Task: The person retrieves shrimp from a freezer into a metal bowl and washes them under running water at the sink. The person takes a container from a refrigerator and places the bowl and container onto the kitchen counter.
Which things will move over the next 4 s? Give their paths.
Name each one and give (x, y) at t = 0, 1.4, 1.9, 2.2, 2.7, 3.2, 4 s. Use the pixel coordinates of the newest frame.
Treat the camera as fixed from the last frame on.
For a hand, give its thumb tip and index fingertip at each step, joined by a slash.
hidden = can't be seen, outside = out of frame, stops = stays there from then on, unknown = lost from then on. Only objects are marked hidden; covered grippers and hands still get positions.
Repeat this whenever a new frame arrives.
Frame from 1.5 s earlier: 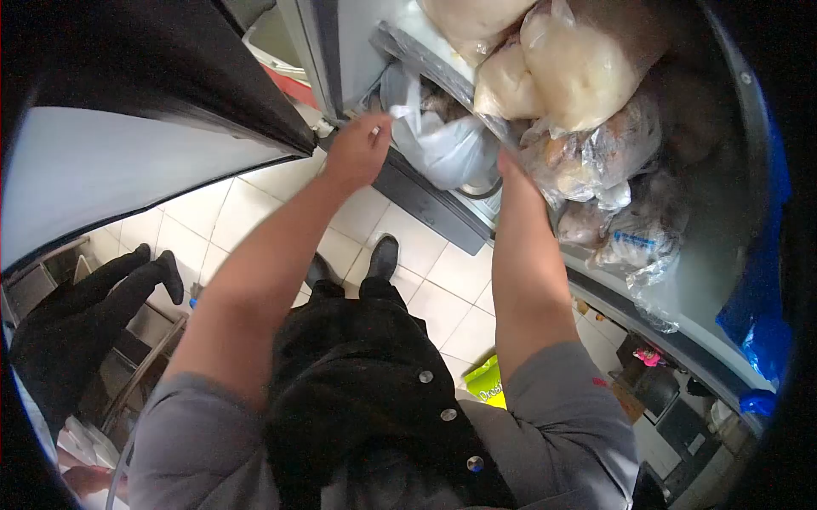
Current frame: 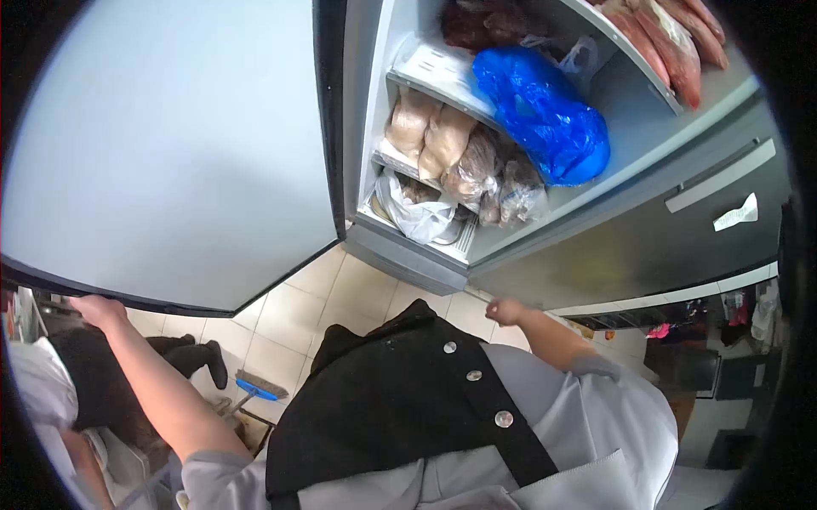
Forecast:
grey freezer door: (179, 166) (378, 108) stops
left hand: (69, 279)/(78, 267) (368, 476)/(362, 475) (343, 506)/(346, 503) outside outside outside outside
right hand: (486, 315)/(490, 313) (414, 350)/(413, 347) (361, 371)/(361, 366) (342, 375)/(342, 370) (260, 385)/(261, 380) (223, 374)/(226, 367) (247, 507)/(246, 501)

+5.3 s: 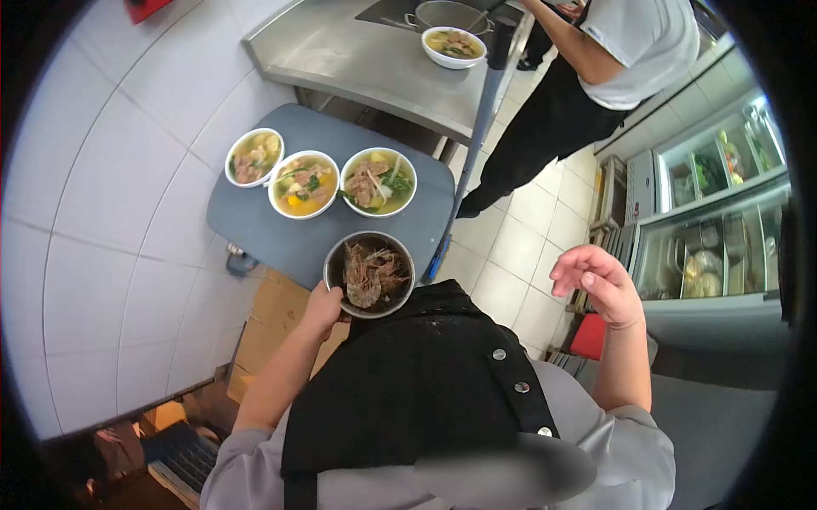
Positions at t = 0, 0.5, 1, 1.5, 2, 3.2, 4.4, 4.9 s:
metal bowl of shrimp: (369, 274) (463, 256) (567, 218) (577, 140) (582, 81) (575, 13) (564, 7) (562, 4)
left hand: (340, 291)/(345, 280) (439, 268)/(439, 259) (560, 227)/(554, 222) (572, 141)/(567, 141) (576, 78)/(572, 79) (568, 9)/(564, 10) outside (468, 3)/(450, 2)
right hand: (583, 277)/(565, 261) (592, 289)/(594, 283) (641, 304)/(641, 300) (645, 246)/(644, 246) (625, 229)/(625, 231) (603, 42)/(602, 42) (577, 11)/(571, 12) (574, 4)/(568, 8)

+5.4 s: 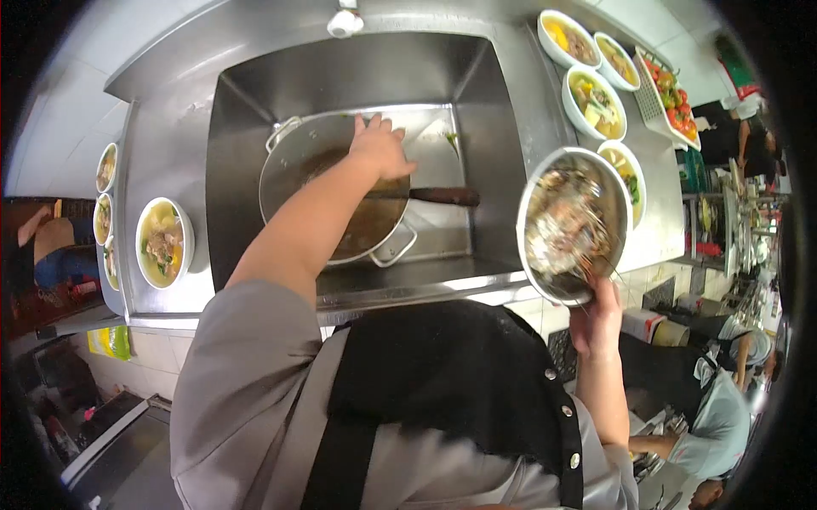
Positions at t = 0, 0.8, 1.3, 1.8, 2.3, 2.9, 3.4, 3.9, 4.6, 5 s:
metal bowl of shrimp: (574, 226) (472, 32) (436, 32) (430, 40) (428, 51) (426, 52) (429, 54) (436, 61) (426, 59) (413, 60)
large metal soup pot with ladle: (334, 186) (316, 207) stops
white gooseneck faucet: (346, 13) outside outside outside outside outside outside stops
left hand: (411, 165)/(398, 131) outside outside outside (353, 12)/(341, 20) (346, 9)/(349, 23) (343, 9)/(349, 22) (417, 58)/(406, 42) (400, 47)/(395, 52) (385, 50)/(393, 61)
right hand: (596, 274)/(584, 262) (495, 61)/(478, 66) (461, 53)/(444, 61) (454, 67)/(443, 68) (446, 78)/(433, 76) (445, 78)/(431, 75) (445, 80)/(432, 76) (448, 86)/(433, 82) (449, 83)/(433, 85) (440, 45)/(448, 30)

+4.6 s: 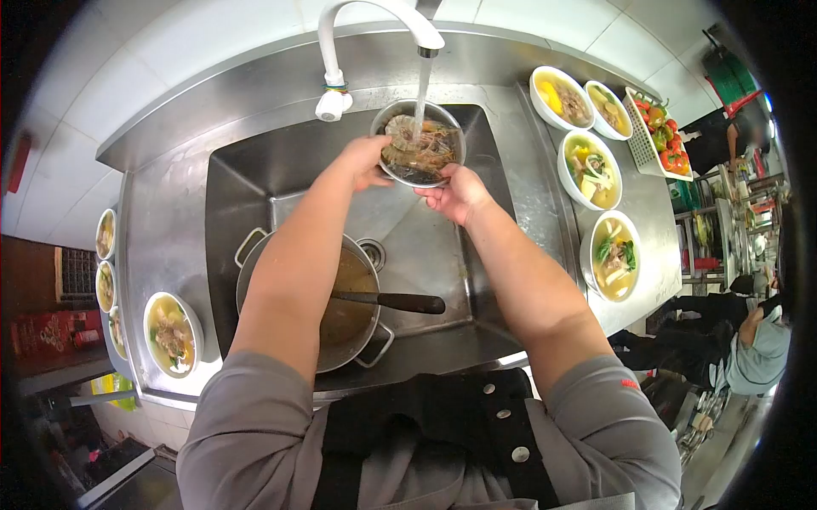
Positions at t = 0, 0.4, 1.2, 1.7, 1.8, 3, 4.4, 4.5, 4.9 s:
metal bowl of shrimp: (417, 143) (405, 145) (407, 157) (410, 152) (421, 151) (424, 152) (426, 180) (432, 182) (510, 257)
white gooseneck faucet: (351, 4) (351, 4) (351, 4) (351, 4) (351, 4) (327, 45) (328, 40) outside outside
left hand: (390, 133)/(386, 134) (375, 137)/(384, 144) (378, 139)/(390, 152) (383, 119)/(381, 133) (393, 116)/(367, 112) (339, 98)/(335, 107) (349, 99)/(316, 109) (362, 106)/(334, 119) (487, 226)/(488, 231)
right hand: (442, 169)/(426, 170) (432, 132)/(439, 112) (406, 155)/(405, 152) (441, 163)/(436, 164) (445, 168)/(446, 162) (444, 176)/(444, 172) (455, 200)/(456, 192) (462, 204)/(464, 196) (540, 290)/(540, 272)

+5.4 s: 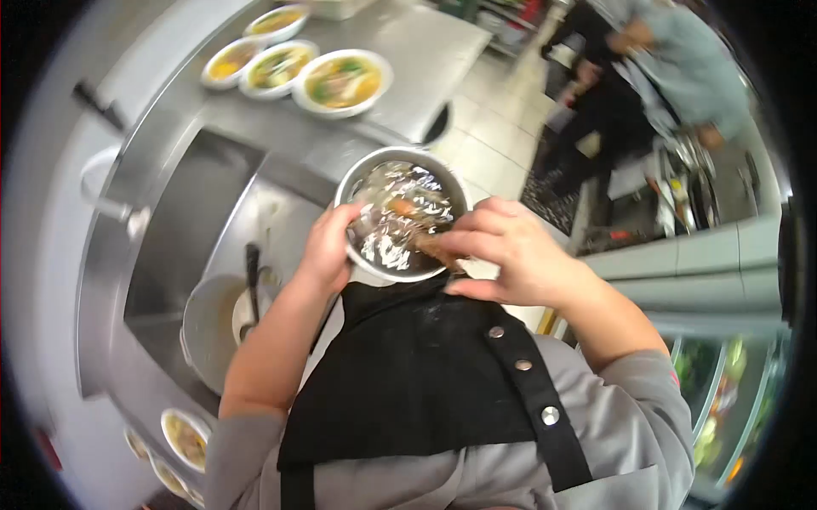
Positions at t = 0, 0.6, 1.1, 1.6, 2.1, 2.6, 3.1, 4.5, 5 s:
metal bowl of shrimp: (402, 213) (587, 310) (590, 372) (561, 432) (544, 469) (533, 455) (537, 452) (543, 452) (552, 448)
left hand: (358, 206)/(377, 203) (584, 294)/(586, 297) (593, 357)/(588, 357) (560, 432)/(563, 420) (533, 473)/(541, 461) (523, 458)/(530, 444) (531, 455)/(538, 440) (536, 449)/(543, 438) (543, 443)/(549, 437)
right hand: (471, 289)/(458, 245) (637, 384)/(646, 373) outside outside outside outside outside outside outside

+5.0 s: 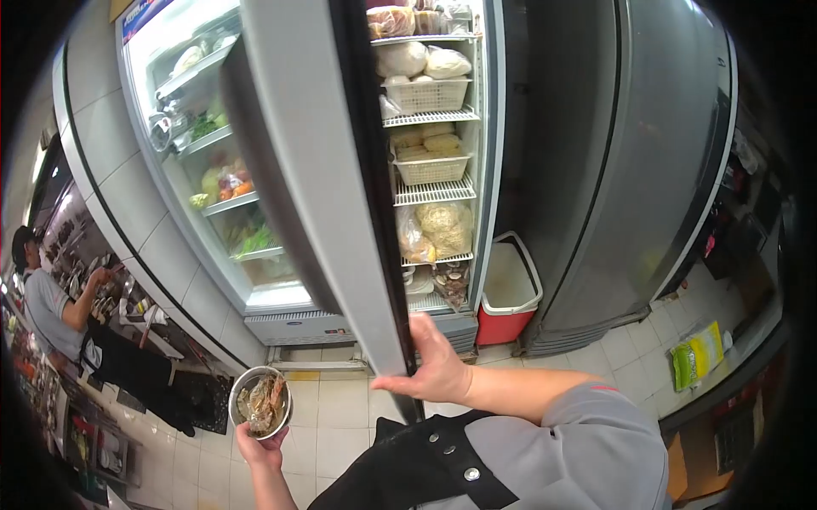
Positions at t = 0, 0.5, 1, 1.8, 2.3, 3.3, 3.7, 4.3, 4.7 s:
metal bowl of shrimp: (260, 402) (259, 357) (223, 337) (209, 325) (199, 323) (195, 316) (195, 312) (194, 311) (202, 317)
glass refrigerator door: (332, 178) (210, 191) stops
plastic-wrapped container with red tub stacked on top: (391, 18) (391, 18) (391, 18) (379, 8) (403, 5) (391, 7) (369, 12) (389, 9) (389, 9)
left hand: (247, 423)/(257, 409) (231, 384)/(246, 370) (213, 355)/(219, 345) (196, 339)/(203, 334) (187, 337)/(194, 334) (184, 329)/(191, 322) (184, 317)/(192, 312) (179, 319)/(188, 314) (185, 322)/(195, 317)
right hand: (382, 387)/(394, 318) (431, 296)/(426, 275) (435, 86)/(434, 78) (371, 11)/(395, 7) (393, 3)/(409, 1) (371, 7)/(393, 4) (345, 22)/(359, 5) (319, 25)/(327, 13) (280, 78)/(286, 60)

